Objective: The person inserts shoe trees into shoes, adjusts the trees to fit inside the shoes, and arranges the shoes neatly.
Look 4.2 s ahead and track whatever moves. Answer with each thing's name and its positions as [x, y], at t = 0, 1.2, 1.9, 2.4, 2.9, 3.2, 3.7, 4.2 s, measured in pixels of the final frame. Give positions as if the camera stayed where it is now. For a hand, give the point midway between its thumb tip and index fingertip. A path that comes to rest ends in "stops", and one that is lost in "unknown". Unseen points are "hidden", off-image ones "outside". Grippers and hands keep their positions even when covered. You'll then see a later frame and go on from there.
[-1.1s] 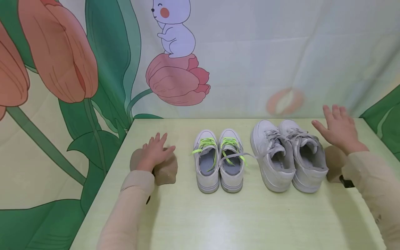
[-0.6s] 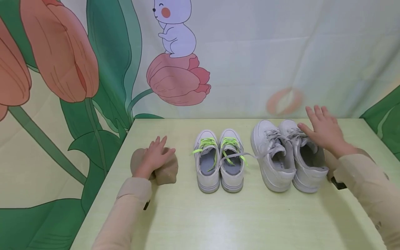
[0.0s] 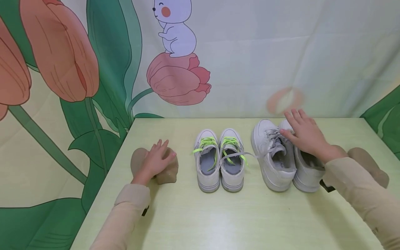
grey shoelace: [241, 153] [241, 153] [241, 153] [241, 153] [243, 157] [244, 160] [249, 176] [254, 190]
left hand: [170, 144] [175, 151] [175, 153] [175, 155] unknown

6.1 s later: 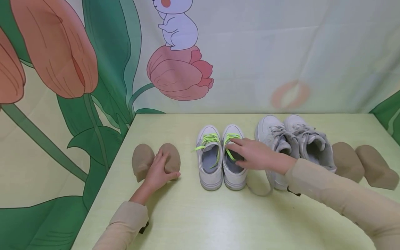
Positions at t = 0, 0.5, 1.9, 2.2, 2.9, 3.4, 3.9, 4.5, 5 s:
right hand: [223, 152] [223, 149] [217, 145] [216, 143] [215, 143] [216, 149] [218, 152] [223, 142] [229, 141]

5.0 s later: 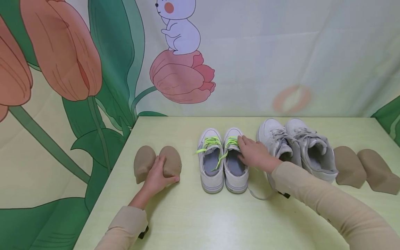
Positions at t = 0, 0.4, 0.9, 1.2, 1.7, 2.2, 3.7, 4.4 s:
brown shoe tree: [171, 163] [170, 163] [170, 163] [171, 163] [172, 163] [174, 163] [184, 157] [198, 162]

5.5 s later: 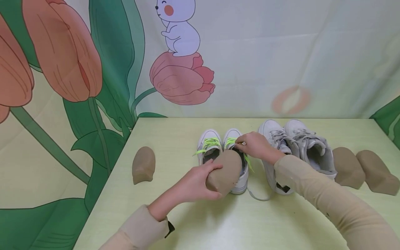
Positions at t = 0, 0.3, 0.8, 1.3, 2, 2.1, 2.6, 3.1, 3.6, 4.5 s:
brown shoe tree: [224, 172] [230, 172] [234, 171] [233, 168] [237, 167] stops
left hand: [215, 173] [220, 172] [224, 170] [224, 167] [228, 165] [228, 165] [231, 164] [230, 165] [231, 165] [233, 162]
right hand: [226, 144] [226, 144] [226, 144] [227, 144] [233, 147] stops

